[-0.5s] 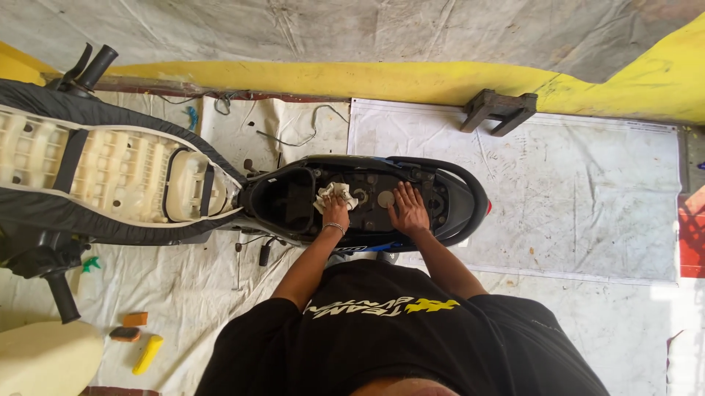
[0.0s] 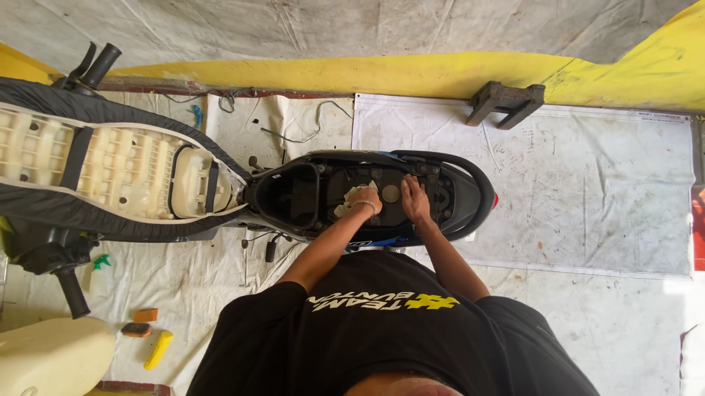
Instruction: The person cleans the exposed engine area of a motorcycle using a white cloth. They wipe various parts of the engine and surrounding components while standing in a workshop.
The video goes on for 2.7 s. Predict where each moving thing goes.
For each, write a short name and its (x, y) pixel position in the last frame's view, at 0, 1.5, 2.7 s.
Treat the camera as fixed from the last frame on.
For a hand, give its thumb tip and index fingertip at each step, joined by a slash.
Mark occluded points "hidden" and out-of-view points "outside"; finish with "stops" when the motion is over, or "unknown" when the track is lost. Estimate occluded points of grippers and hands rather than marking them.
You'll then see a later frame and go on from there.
white cloth: (355, 199) (378, 180) (340, 193)
left hand: (375, 200)/(372, 196) (354, 196)/(337, 178) (325, 198)/(329, 191)
right hand: (402, 182)/(404, 174) (389, 188)/(372, 175) (352, 203)/(337, 190)

